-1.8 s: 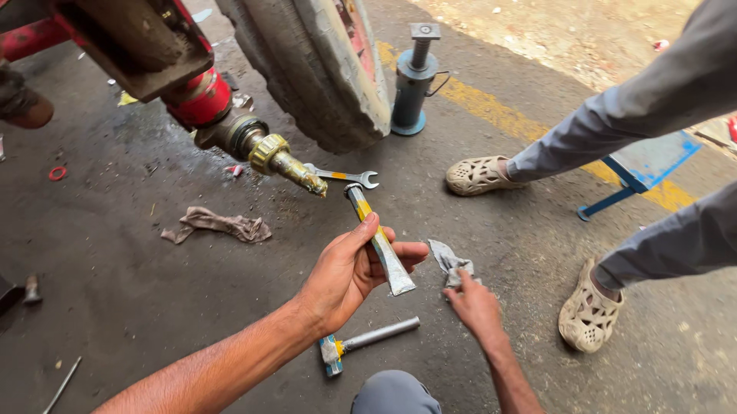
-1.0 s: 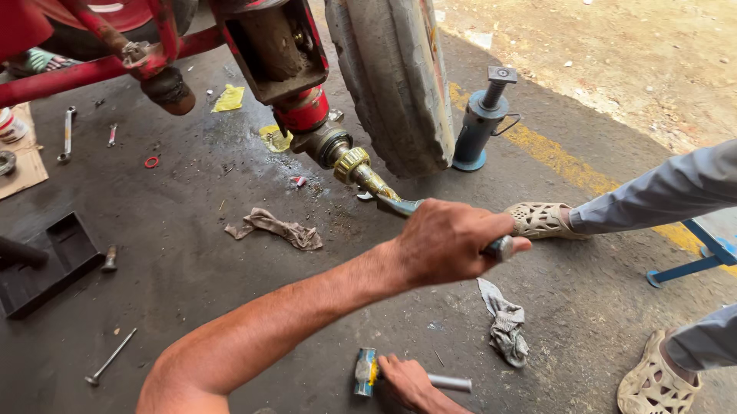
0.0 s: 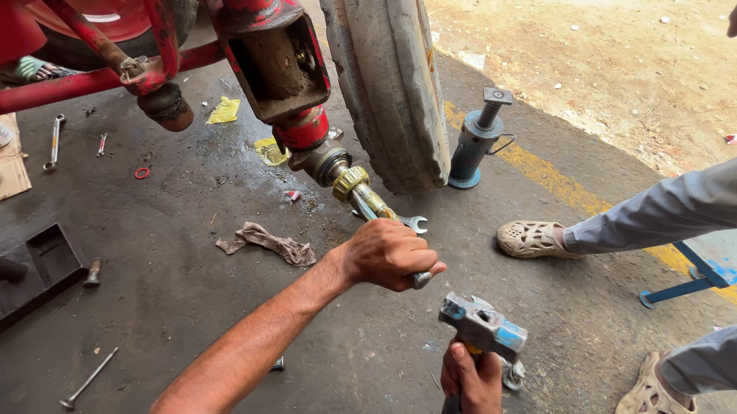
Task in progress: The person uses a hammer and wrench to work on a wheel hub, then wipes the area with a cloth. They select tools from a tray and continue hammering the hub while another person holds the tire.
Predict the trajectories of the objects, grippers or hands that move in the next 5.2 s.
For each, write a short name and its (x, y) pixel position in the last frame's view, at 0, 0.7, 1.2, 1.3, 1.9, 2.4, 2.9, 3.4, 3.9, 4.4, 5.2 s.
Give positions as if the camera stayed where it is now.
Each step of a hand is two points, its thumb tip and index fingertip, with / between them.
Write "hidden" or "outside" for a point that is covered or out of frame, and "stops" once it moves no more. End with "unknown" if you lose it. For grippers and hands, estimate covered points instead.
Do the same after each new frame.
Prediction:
steel chisel with yellow band: (387, 236) (387, 233) (388, 233) (390, 234) (384, 234) (433, 221) (430, 221) (418, 205) (417, 203) (417, 207) (416, 209)
blue-headed hammer with metal handle: (473, 351) (528, 370) (534, 386) (560, 406) outside (529, 370) (544, 328) (575, 287) (678, 198) (671, 249) (694, 286)
left hand: (443, 270)/(409, 265) (433, 254)/(407, 257) (431, 257)/(409, 259) (429, 259)/(413, 261) (426, 250)/(405, 254) (475, 243)/(474, 233) (466, 244)/(452, 234) (448, 233)/(437, 230) stops
right hand: (456, 343)/(453, 344) (480, 353)/(477, 364) (474, 350)/(487, 345) (501, 367)/(492, 381) (447, 318)/(441, 334) (462, 337)/(463, 354) (458, 343)/(466, 361) (466, 321)/(469, 339) (492, 259)/(493, 287) (495, 270)/(501, 284) (563, 285)/(554, 301)

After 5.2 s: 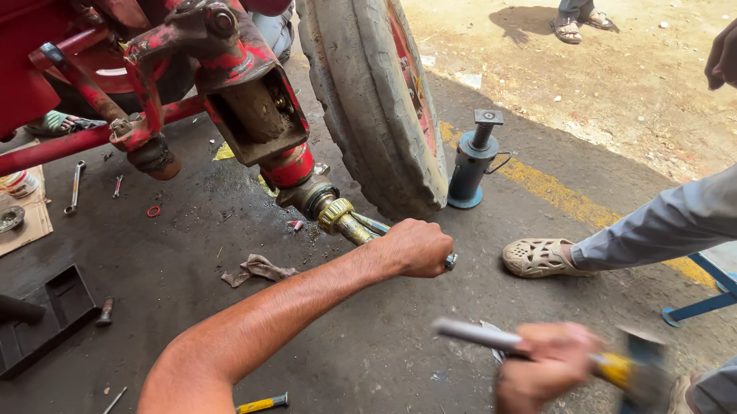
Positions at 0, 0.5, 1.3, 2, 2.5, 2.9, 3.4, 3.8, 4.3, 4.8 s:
steel chisel with yellow band: (402, 238) (403, 237) (376, 269) (370, 295) (365, 275) (361, 272) (358, 275) (358, 282) (357, 271) (355, 271)
blue-headed hammer with metal handle: (579, 359) (575, 354) (518, 379) (469, 386) (441, 376) outside outside outside outside outside
left hand: (437, 261)/(428, 258) (438, 262)/(429, 259) (442, 289)/(413, 292) (416, 312)/(427, 313) (408, 286)/(416, 294) (407, 288)/(411, 294) (401, 289)/(401, 299) (401, 292)/(400, 299) (400, 283)/(397, 293) (399, 285)/(397, 292)
right hand: (557, 314)/(549, 333) (551, 310)/(545, 327) (489, 365)/(498, 374) (425, 373)/(445, 387) (402, 348)/(407, 360) (480, 400)/outside (487, 403)/outside (476, 411)/outside (503, 413)/outside outside

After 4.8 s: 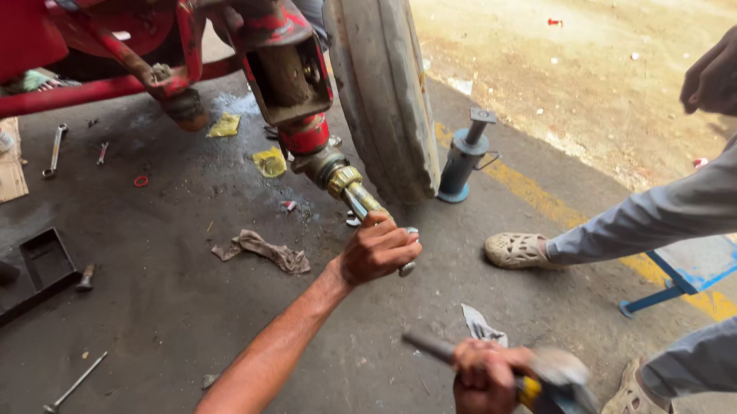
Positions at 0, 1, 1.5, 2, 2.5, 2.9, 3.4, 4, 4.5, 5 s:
steel chisel with yellow band: (375, 230) (379, 233) (428, 206) (424, 209) (413, 203) (406, 208) (413, 201) (411, 203) (419, 196) (417, 197)
blue-headed hammer with metal handle: (509, 378) (479, 347) (516, 372) (497, 340) (494, 304) (467, 280) (480, 277) (477, 276) (555, 287) (573, 296)
left hand: (415, 244)/(414, 250) (423, 257)/(420, 261) (459, 231)/(468, 227) (447, 225)/(463, 223) (436, 220)/(460, 203) (427, 218)/(446, 194) (432, 209)/(452, 181) (433, 211)/(437, 207) (443, 199)/(451, 188) (437, 199)/(449, 186)
right hand: (494, 357)/(495, 369) (450, 332)/(456, 340) (499, 348)/(503, 364) (478, 322)/(483, 331) (477, 284)/(480, 295) (450, 262)/(456, 270) (482, 253)/(471, 270) (489, 256)/(466, 268) (585, 276)/(549, 270) (585, 279)/(561, 271)

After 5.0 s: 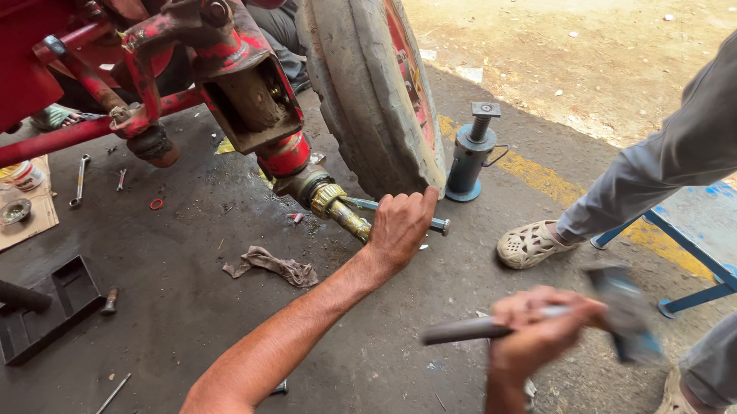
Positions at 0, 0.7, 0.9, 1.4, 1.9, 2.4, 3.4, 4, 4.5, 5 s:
steel chisel with yellow band: (394, 212) (382, 231) (372, 241) (361, 240) (356, 238) (357, 240) (361, 240) (364, 250) (357, 247) (373, 262)
blue-headed hammer with metal handle: (561, 317) (545, 334) (504, 338) (507, 354) (479, 316) (474, 327) (493, 326) (575, 390) (493, 348) (483, 390)
left hand: (416, 212)/(427, 198) (417, 237)/(441, 218) (423, 258)/(413, 251) (419, 243)/(386, 252) (408, 241)/(385, 250) (403, 243)/(383, 250) (407, 250)/(397, 255) (407, 257)/(397, 259) (405, 273)/(397, 274) (395, 301)/(386, 289)
right hand: (573, 298)/(549, 289) (584, 325)/(535, 322) (528, 329)/(489, 329) (499, 352)/(479, 340) (481, 309)/(458, 326) (477, 317)/(455, 331) (476, 320)/(469, 334) (549, 351)/(541, 384) (459, 340)/(464, 346) (460, 378)/(468, 391)

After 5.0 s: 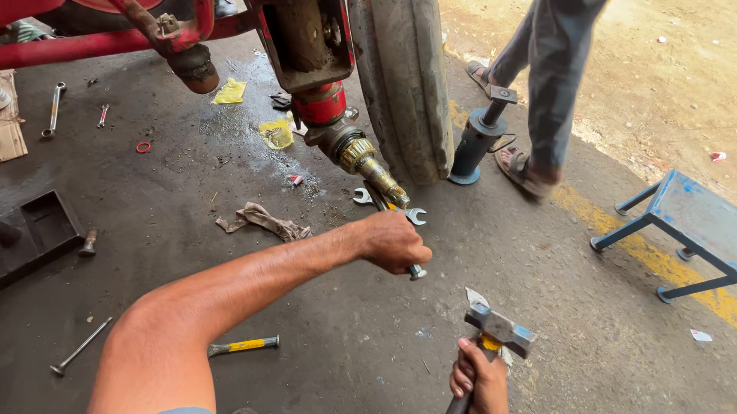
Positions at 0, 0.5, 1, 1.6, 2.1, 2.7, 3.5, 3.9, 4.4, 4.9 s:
steel chisel with yellow band: (393, 227) (387, 221) (391, 218) (389, 217) (387, 214) (408, 242) (399, 191) stops
blue-headed hammer with metal handle: (485, 354) (441, 345) (462, 339) (493, 356) (478, 345) (469, 321) (513, 326) (546, 331) (559, 338) (525, 320)
left hand: (411, 266)/(404, 254) (402, 247)/(393, 240) (407, 234)/(398, 232) (406, 237)/(399, 235) (405, 234)/(397, 231) (439, 273)/(428, 269) (446, 198)/(428, 207) (439, 205)/(424, 212) stops
right hand: (464, 342)/(470, 355) (432, 322)/(430, 334) (479, 315)/(471, 330) (505, 334)/(489, 347) (495, 326)/(483, 340) (447, 312)/(450, 331) (500, 296)/(493, 306) (536, 309)/(524, 313) (555, 298)/(541, 322) (508, 280)/(505, 293)

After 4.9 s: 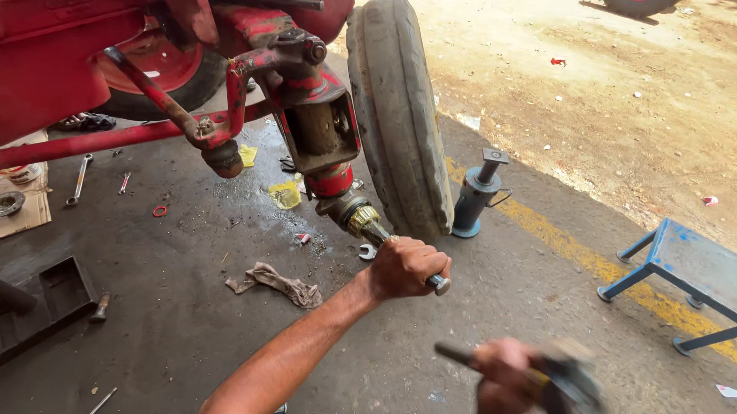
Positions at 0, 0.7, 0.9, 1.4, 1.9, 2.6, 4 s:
steel chisel with yellow band: (403, 255) (397, 259) (398, 279) (376, 318) (416, 328) (428, 263) (419, 245)
blue-headed hammer with metal handle: (531, 380) (473, 344) (496, 366) outside outside (497, 401) (529, 315)
left hand: (443, 265)/(431, 272) (440, 267)/(428, 270) (436, 305)/(429, 305) (395, 355)/(386, 345) (434, 364)/(423, 355) (446, 283)/(440, 279) (447, 264)/(439, 261)
right hand: (512, 339)/(510, 352) (446, 332)/(453, 345) (464, 351)/(472, 357) (463, 413)/(459, 411) outside (473, 392)/(482, 404) (512, 298)/(517, 304)

